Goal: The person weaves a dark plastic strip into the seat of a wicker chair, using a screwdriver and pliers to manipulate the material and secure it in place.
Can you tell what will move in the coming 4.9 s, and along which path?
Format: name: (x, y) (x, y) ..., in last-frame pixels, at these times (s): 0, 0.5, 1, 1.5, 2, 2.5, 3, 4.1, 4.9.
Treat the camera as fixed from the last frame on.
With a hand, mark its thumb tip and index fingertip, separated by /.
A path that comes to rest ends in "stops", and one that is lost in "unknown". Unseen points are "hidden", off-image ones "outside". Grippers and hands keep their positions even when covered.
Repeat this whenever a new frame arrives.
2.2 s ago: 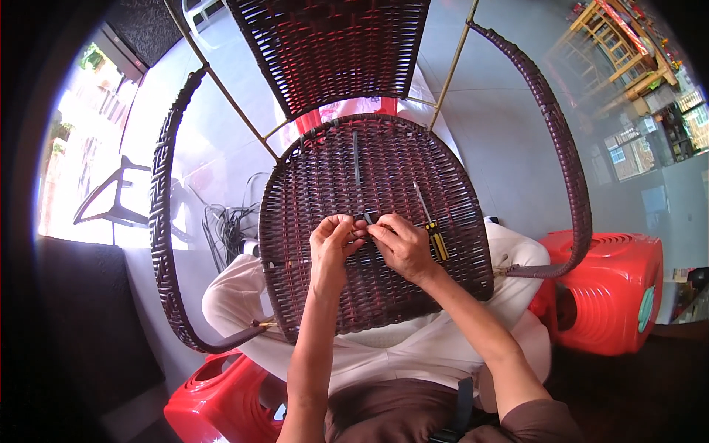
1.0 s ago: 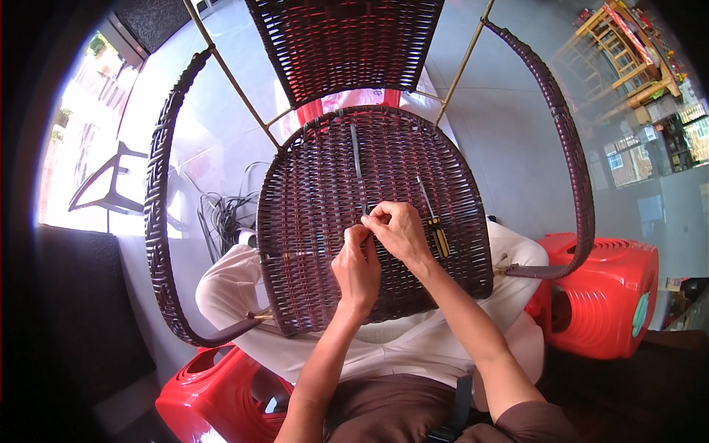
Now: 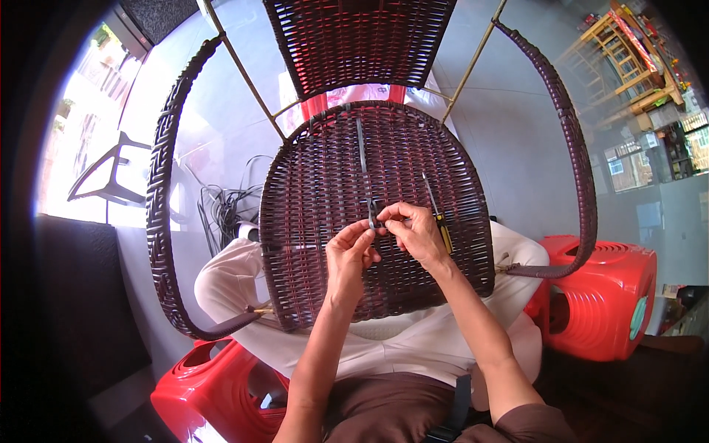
dark plastic weaving strip: (371, 207) (371, 209) (367, 206) (366, 204) (368, 180) (366, 180) (367, 176) (377, 189) (374, 191)
left hand: (372, 231)/(371, 222) (374, 227)/(376, 225) (352, 208)/(357, 213) (344, 205)/(349, 209) (343, 174)/(362, 170) (353, 185)/(353, 171) (360, 182)/(362, 173) (388, 189)/(385, 187) (369, 194)/(368, 185)
right hand: (387, 221)/(379, 219) (385, 213)/(380, 216) (382, 215)/(376, 220) (383, 216)/(376, 221) (381, 206)/(387, 189) (375, 191)/(378, 191) (373, 188)/(374, 184) (388, 202)/(391, 197) (381, 200)/(383, 193)

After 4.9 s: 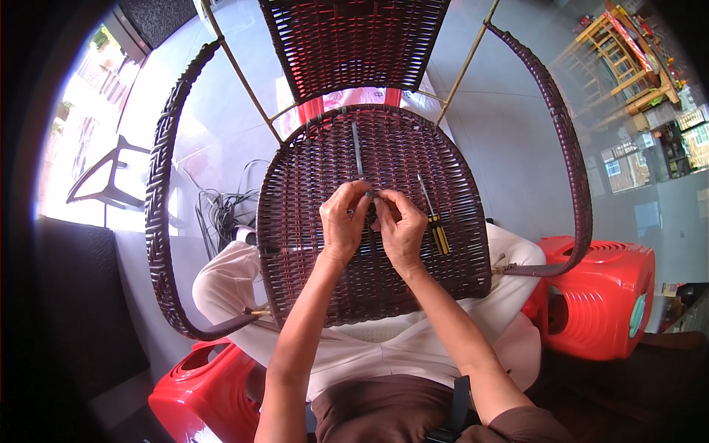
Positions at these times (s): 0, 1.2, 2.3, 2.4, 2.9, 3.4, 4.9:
dark plastic weaving strip: (370, 193) (371, 209) (367, 197) (365, 189) (367, 190) (366, 197) (355, 146)
left hand: (366, 196)/(364, 187) (368, 218)/(375, 231) (373, 224)/(378, 230) (374, 225)/(378, 231) (374, 225)/(379, 232) (369, 217)/(377, 225) (368, 199)/(358, 207)
right hand: (377, 201)/(379, 194) (376, 237)/(377, 234) (358, 152)/(369, 144) (353, 145)/(365, 137) (349, 151)/(357, 147) (354, 153)/(357, 157) (347, 92)/(346, 106)

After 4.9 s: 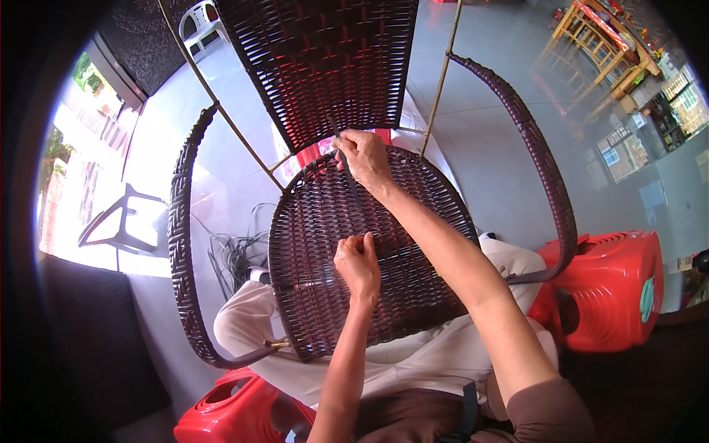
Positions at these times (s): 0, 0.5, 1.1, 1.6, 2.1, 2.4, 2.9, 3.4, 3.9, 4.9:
dark plastic weaving strip: (349, 186) (352, 170) (352, 165) (350, 153) (376, 244) (385, 253) (383, 254) stops
left hand: (367, 233)/(359, 241) (360, 248)/(358, 241) (368, 253)/(365, 236) (365, 254)/(366, 235) (329, 372)/(347, 358) (322, 429)/(327, 440) (341, 422)/(344, 434) (352, 296)/(351, 306) (396, 224)/(389, 234) (365, 306)/(369, 306)
right hand: (335, 138)/(336, 151) (340, 112)/(337, 124) (341, 103)/(336, 115) (337, 89)/(333, 100) (386, 263)/(380, 275) (398, 301)/(392, 304) (396, 302)/(390, 305) (393, 298)/(387, 302) stops

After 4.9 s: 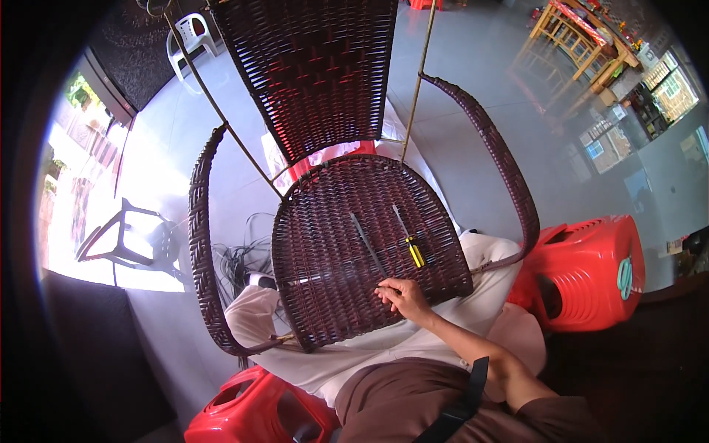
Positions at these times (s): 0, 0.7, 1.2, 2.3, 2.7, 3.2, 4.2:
dark plastic weaving strip: (369, 247) (369, 245) (369, 247) (351, 255) (348, 252) (312, 213) (357, 242)
left hand: (359, 292)/(362, 294) (353, 322)/(358, 321) (342, 399)/(345, 402) (332, 281)/(347, 288) (325, 284)/(337, 297) (295, 203)/(313, 207) (348, 208)/(358, 217)
right hand: (382, 289)/(375, 290) (382, 289)/(376, 291) (382, 289)/(376, 291) (377, 268)/(372, 262) (356, 225)/(353, 218) (342, 197)/(345, 197) (356, 281)/(361, 278)

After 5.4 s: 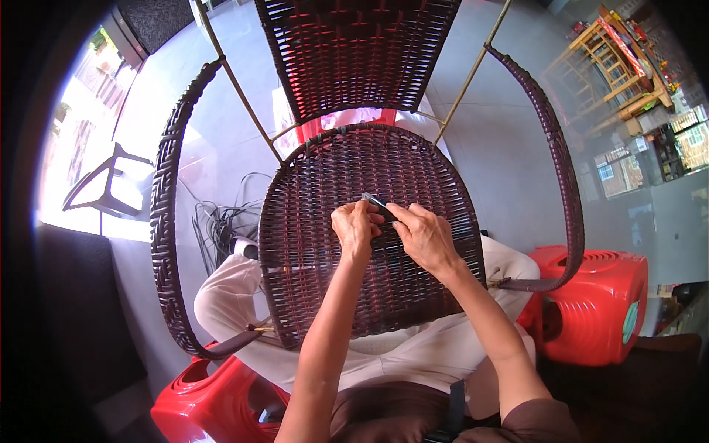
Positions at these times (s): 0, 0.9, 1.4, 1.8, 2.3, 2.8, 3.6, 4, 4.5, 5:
yellow and black screwdriver: (397, 215) (387, 214) (389, 214) (389, 215) (398, 208) (393, 205) (382, 211) (385, 211) (386, 208) (382, 204)

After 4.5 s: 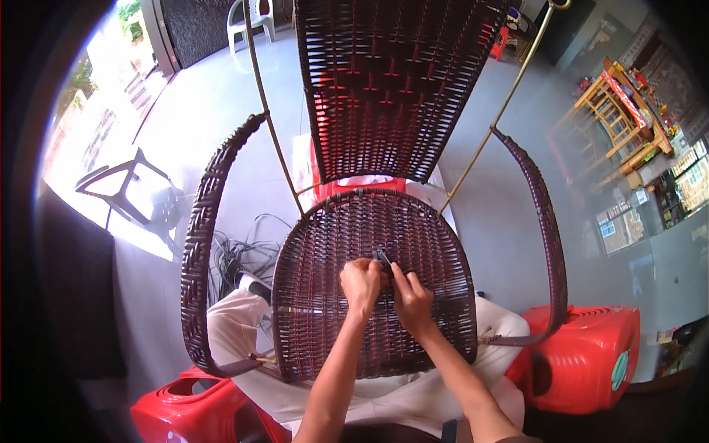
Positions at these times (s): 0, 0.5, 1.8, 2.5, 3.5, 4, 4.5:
left hand: (373, 262)/(378, 266) (375, 258)/(377, 262) (374, 260)/(378, 265) (372, 260)/(373, 248) (374, 254)/(367, 244) stops
right hand: (401, 281)/(397, 265) (404, 284)/(399, 266) (398, 279)/(397, 260) (398, 278)/(398, 262) (400, 279)/(400, 262) (398, 264)/(396, 250) (396, 275)/(396, 257)

